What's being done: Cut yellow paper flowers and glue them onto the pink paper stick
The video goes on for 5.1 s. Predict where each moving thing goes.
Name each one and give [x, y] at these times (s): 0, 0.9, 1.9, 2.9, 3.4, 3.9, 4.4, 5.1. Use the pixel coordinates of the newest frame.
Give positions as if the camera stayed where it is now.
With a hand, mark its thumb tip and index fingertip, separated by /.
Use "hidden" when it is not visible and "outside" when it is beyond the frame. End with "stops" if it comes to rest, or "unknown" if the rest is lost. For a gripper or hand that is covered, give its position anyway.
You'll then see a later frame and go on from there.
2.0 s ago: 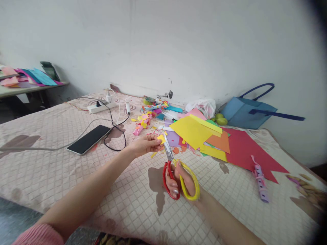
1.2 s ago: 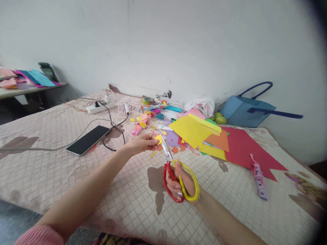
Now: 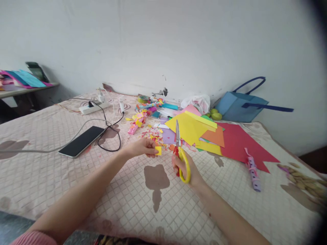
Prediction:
scissors with red and yellow handles: [179, 150] [178, 148] [184, 145] [184, 145] [182, 145] [181, 146] [179, 148] [182, 146]
small yellow paper piece: [158, 150] [166, 158] [171, 155] [171, 156] [171, 155] [171, 156] [169, 154] [168, 155]
left hand: [160, 153]/[156, 154] [168, 159]/[167, 154] [167, 154]/[168, 155] [168, 156]/[169, 156] [171, 157]/[169, 158] [171, 154]/[166, 152] stops

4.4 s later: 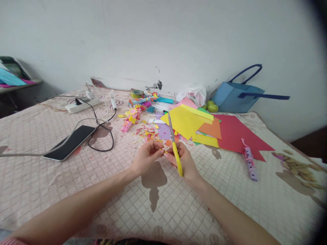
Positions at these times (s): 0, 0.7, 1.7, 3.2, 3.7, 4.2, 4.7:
left hand: [166, 151]/[162, 149] [166, 153]/[162, 149] [168, 154]/[163, 157] [167, 154]/[164, 159] [165, 151]/[160, 157] [167, 156]/[164, 157] [167, 154]/[163, 159]

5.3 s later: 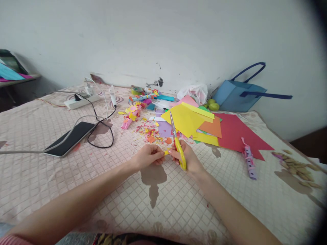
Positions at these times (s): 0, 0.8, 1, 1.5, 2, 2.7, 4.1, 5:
scissors with red and yellow handles: [177, 140] [175, 142] [176, 141] [176, 140] [177, 140] [176, 140] [179, 138] [171, 146]
small yellow paper piece: [166, 152] [166, 151] [167, 150] [166, 153] [165, 153] [164, 154] [161, 161] [160, 160]
left hand: [168, 154]/[163, 159] [168, 152]/[163, 157] [168, 152]/[163, 157] [169, 156]/[164, 159] [168, 154]/[163, 156] [168, 154]/[163, 156] [161, 161]/[161, 162] [162, 151]/[163, 154]
right hand: [168, 151]/[175, 147] [166, 152]/[173, 147] [167, 152]/[174, 147] [166, 152]/[174, 146] [167, 151]/[173, 147] [166, 151]/[173, 147] [182, 139]/[172, 149] [167, 150]/[168, 156]

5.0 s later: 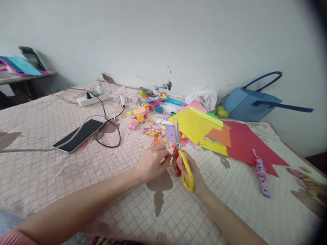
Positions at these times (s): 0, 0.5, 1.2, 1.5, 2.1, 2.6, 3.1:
scissors with red and yellow handles: [180, 152] [183, 149] [192, 144] [188, 147] [185, 148] [184, 149] [186, 151]
small yellow paper piece: [167, 166] [167, 165] [169, 165] [173, 159] [173, 159] [172, 160] [170, 153]
left hand: [169, 157]/[170, 159] [162, 148]/[162, 153] [168, 165]/[167, 166] [173, 160]/[168, 161] [174, 166]/[168, 165] [173, 159]/[168, 162] [172, 152]/[167, 155]
right hand: [177, 156]/[176, 162] [182, 152]/[175, 160] [191, 145]/[184, 152] [176, 156]/[183, 151] [175, 157]/[183, 153] stops

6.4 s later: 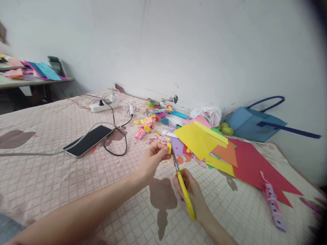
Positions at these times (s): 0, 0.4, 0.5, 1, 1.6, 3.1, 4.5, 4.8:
scissors with red and yellow handles: hidden [179, 173] [179, 173] [179, 173] [182, 171] [195, 164] stops
small yellow paper piece: [169, 148] [169, 148] [170, 148] [169, 147] [169, 147] hidden [180, 176] [178, 176]
left hand: [170, 148]/[168, 151] [170, 147]/[167, 151] [170, 147]/[167, 151] [170, 146]/[167, 150] [170, 147]/[167, 150] [185, 174]/[187, 177] [184, 175]/[178, 177] [183, 172]/[177, 176]

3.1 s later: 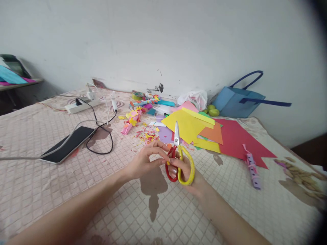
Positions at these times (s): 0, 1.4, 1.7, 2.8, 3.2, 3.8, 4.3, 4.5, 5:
scissors with red and yellow handles: [178, 148] [180, 148] [178, 148] hidden hidden hidden [166, 161] stops
small yellow paper piece: hidden [166, 162] [164, 163] [151, 139] stops
left hand: [167, 160]/[171, 162] [169, 160]/[164, 164] [168, 158]/[163, 163] [152, 136]/[150, 141] stops
right hand: [169, 158]/[172, 160] [168, 157]/[176, 154] [167, 159]/[175, 155] unknown

